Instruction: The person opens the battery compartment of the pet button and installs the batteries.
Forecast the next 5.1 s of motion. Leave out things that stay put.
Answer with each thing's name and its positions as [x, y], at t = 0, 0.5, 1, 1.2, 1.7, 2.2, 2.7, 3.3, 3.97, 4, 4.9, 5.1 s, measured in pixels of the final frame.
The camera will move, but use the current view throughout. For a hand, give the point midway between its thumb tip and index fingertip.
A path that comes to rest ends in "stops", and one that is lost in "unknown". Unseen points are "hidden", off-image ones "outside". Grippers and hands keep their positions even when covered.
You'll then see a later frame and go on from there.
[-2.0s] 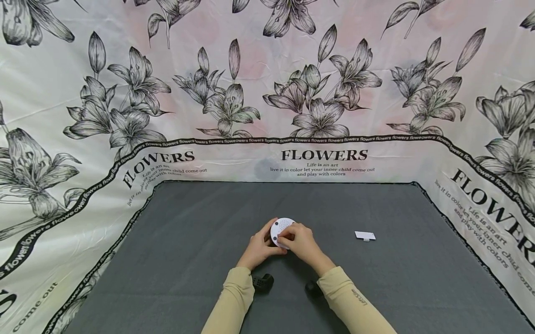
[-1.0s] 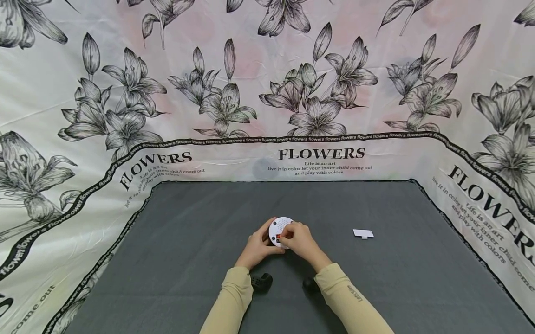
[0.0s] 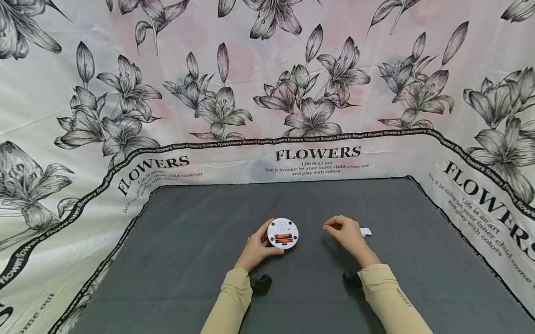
white battery cover: [364, 232] [364, 232] [361, 231] [361, 230] [357, 229] [322, 224] [292, 231] [282, 237] stops
right hand: [327, 227] [354, 226] [360, 230] [360, 231] [355, 229] [320, 226] [291, 233] [283, 239] stops

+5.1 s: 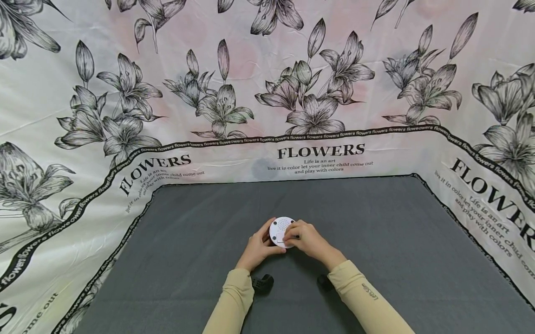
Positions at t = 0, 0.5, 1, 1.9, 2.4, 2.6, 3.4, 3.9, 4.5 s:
round pink and white pet button: [283, 232] [284, 232] [285, 232] [285, 232] [286, 232] [289, 232] [291, 221] [292, 221] [293, 231]
white battery cover: [284, 238] [284, 238] [285, 238] [285, 239] [287, 239] [290, 238] [291, 228] hidden hidden
left hand: [284, 232] [284, 232] [284, 232] [284, 232] [284, 234] [287, 234] [283, 214] [287, 221] [288, 229]
right hand: [288, 241] [291, 232] [296, 230] [296, 231] [297, 233] [300, 233] [305, 217] [305, 221] [303, 230]

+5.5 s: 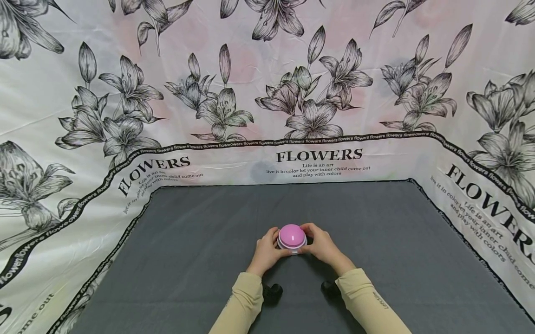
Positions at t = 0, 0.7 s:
left hand: [289, 237] [278, 229]
right hand: [302, 238] [320, 229]

